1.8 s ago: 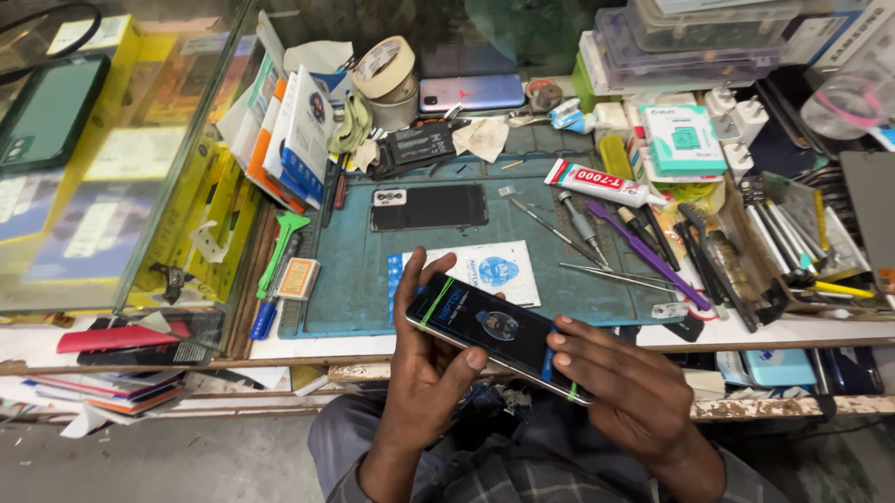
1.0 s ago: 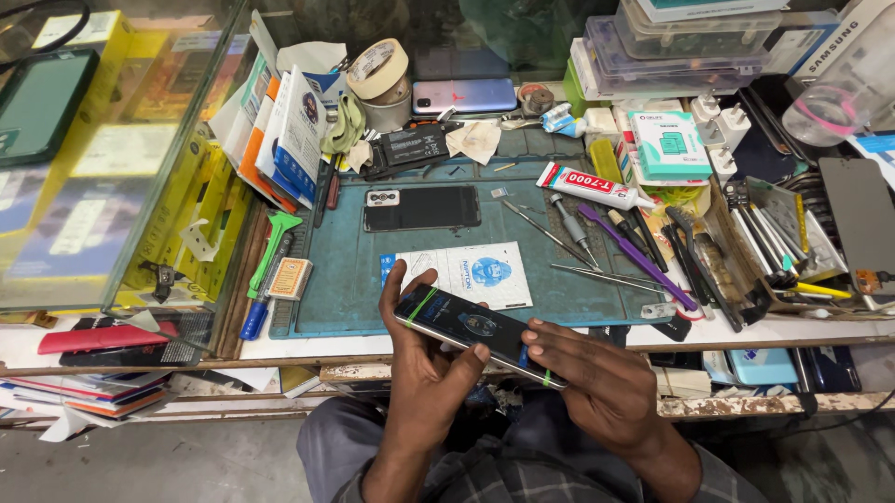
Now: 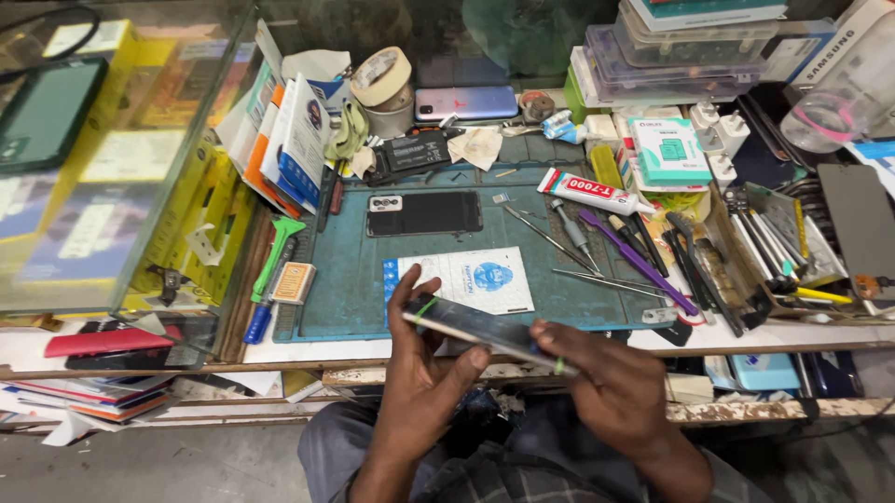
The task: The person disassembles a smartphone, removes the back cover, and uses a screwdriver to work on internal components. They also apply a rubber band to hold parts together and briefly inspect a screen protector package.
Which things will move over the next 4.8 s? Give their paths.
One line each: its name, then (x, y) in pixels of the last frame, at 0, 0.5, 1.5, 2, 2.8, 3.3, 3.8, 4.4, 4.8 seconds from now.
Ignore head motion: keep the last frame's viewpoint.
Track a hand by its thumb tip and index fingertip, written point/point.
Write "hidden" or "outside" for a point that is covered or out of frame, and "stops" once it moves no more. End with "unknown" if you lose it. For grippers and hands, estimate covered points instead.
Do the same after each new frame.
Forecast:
opened smartphone with green rubber bands: (489, 335) (454, 286) (446, 297) (457, 291) (459, 284) (458, 283) (454, 292) stops
grey precision screwdriver: (573, 233) (573, 233) (556, 215) (524, 160) (509, 188) (503, 194) (526, 178) (530, 173) (525, 195)
left hand: (480, 345)/(409, 268) (399, 300)/(381, 274) (446, 330)/(433, 246) (451, 318)/(437, 248) (452, 314)/(431, 243) (452, 310)/(433, 238) (470, 227)/(475, 199) (466, 228)/(470, 221) (472, 238)/(478, 229)
right hand: (571, 363)/(548, 333) (502, 278)/(501, 247) (560, 232)/(553, 208) (515, 174)/(526, 144) (500, 211)/(509, 169) (498, 211)/(508, 176) (510, 199)/(526, 158) (513, 191)/(530, 150) (518, 216)/(507, 155)

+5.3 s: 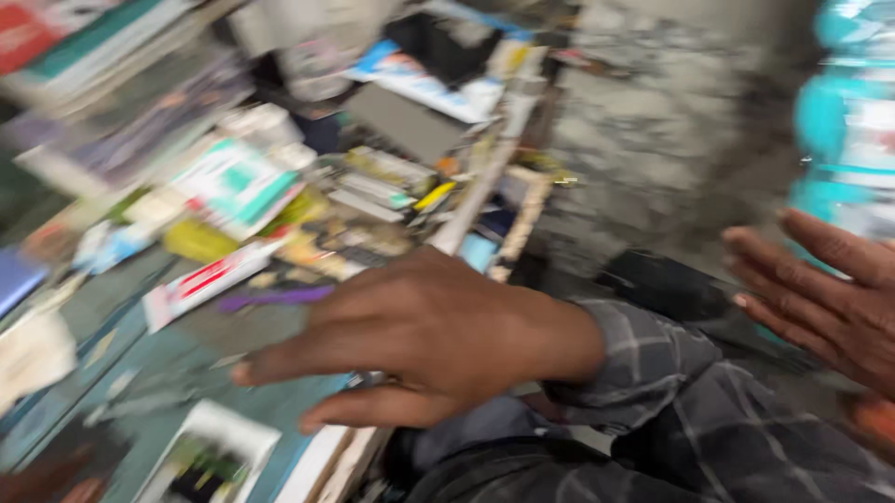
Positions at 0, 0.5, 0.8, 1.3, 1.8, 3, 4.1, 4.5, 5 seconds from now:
teal Nirmax pouch strip of ear tips: (847, 140) (847, 140) (847, 140) outside outside outside (893, 6) outside outside
left hand: (175, 409)/(167, 386) (529, 222)/(505, 181) (706, 163)/(692, 83) (779, 46)/(767, 23) (763, 58)/(779, 31) (821, 62)/(793, 46) (800, 56)/(787, 41) (809, 69)/(783, 59) (803, 58)/(797, 41)
right hand: (347, 421)/(293, 374) (788, 173)/(799, 143) outside (873, 61)/outside (836, 74)/(888, 51) (860, 106)/(823, 79) (844, 101)/(820, 82) (856, 125)/(833, 101) (888, 92)/(846, 74)

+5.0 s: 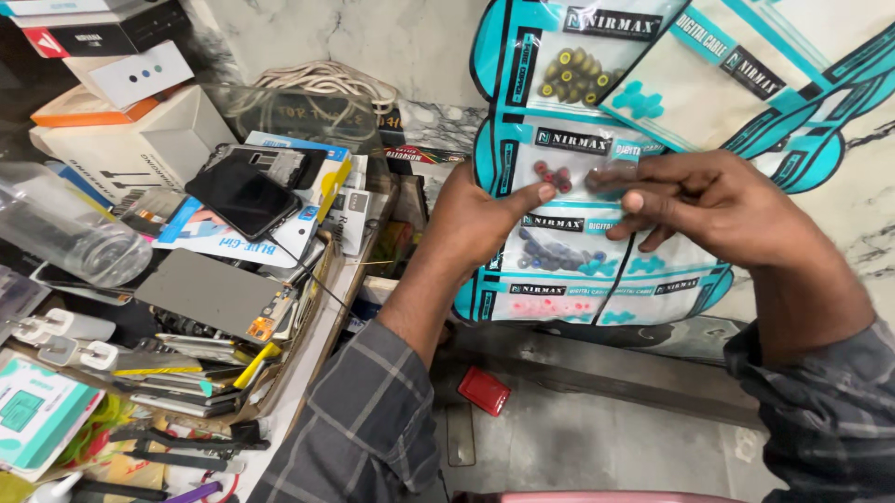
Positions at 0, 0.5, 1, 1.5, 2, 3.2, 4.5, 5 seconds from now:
teal Nirmax pouch strip of ear tips: (601, 175) (635, 166) (647, 163) (636, 168) (636, 168) (636, 168) hidden hidden
left hand: (552, 189)/(546, 169) (561, 184)/(562, 164) (554, 188)/(544, 167) (519, 189)/(457, 147) (444, 441)/(448, 408) outside unknown
right hand: (632, 204)/(601, 184) (658, 167)/(656, 142) (665, 157)/(667, 149) (644, 227)/(643, 223) (458, 444)/(455, 420) outside unknown

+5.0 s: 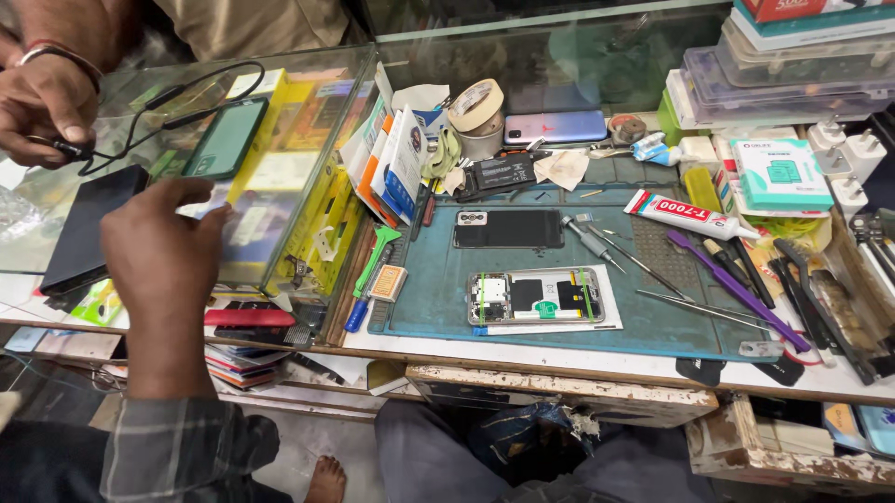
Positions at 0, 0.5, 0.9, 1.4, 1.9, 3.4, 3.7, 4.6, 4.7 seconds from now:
black neckband earphones: (175, 105) (175, 105) (175, 105) (175, 105) (175, 105) (175, 105) (175, 105) (140, 115) (121, 114)
metal tweezers: (699, 309) (699, 309) (699, 309) (692, 300) (681, 292) hidden hidden hidden hidden
left hand: (231, 215)/(207, 191) (281, 230)/(273, 226) (425, 353)/(423, 333) (434, 391)/(431, 379) (479, 362)/(474, 354) (333, 236)/(331, 216) (120, 218)/(118, 190) (136, 191)/(126, 175) (124, 189)/(131, 175)

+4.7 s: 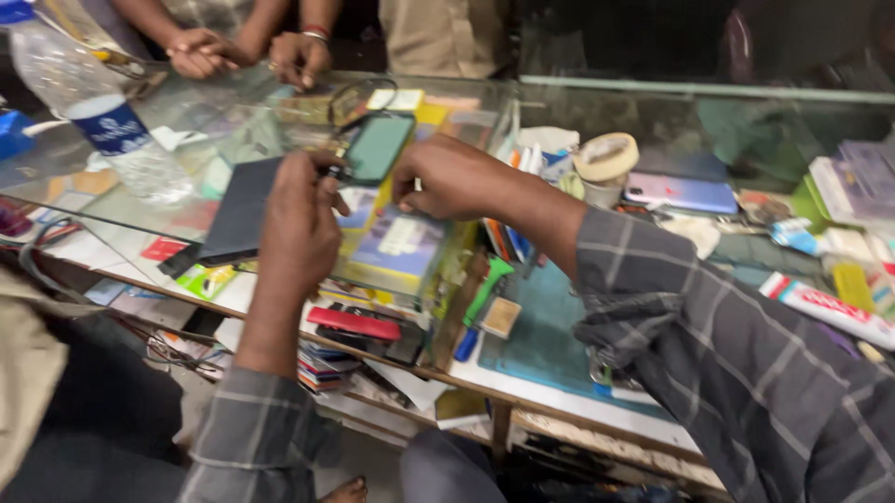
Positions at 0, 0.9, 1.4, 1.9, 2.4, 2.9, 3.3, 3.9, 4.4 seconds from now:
grey precision screwdriver: (729, 321) (729, 321) (729, 321) (729, 321) (729, 321) (745, 323) (769, 280) (744, 279) (761, 276)
black neckband earphones: (350, 112) (346, 87) (375, 83) (417, 100) (460, 99) (498, 98) (522, 97) hidden hidden
left hand: (327, 177)/(335, 166) (327, 195)/(337, 166) (328, 194)/(345, 184) (372, 214)/(386, 202) unknown
right hand: (403, 210)/(393, 197) (362, 158)/(351, 150) (357, 158)/(353, 154) (375, 178)/(361, 170) (788, 299)/(781, 284) (749, 341)/(758, 322) (755, 301)/(773, 274) (735, 293)/(747, 247) (760, 286)/(788, 244)

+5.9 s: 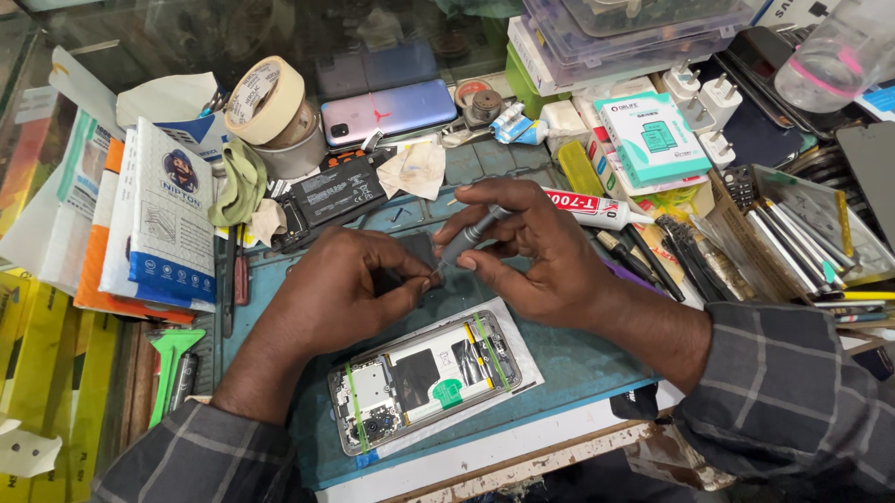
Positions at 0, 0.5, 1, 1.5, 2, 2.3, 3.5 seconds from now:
grey precision screwdriver: (468, 238) (467, 247) (484, 240) (486, 272) (476, 287) stops
left hand: (423, 295)/(428, 282) (426, 302)/(431, 290) (432, 305)/(440, 291) (419, 367)/(428, 325) stops
right hand: (468, 262)/(462, 195) (461, 278)/(449, 204) (473, 273)/(464, 195) (484, 306)/(455, 245) (479, 318)/(443, 257) (475, 311)/(442, 258) (474, 324)/(436, 258)

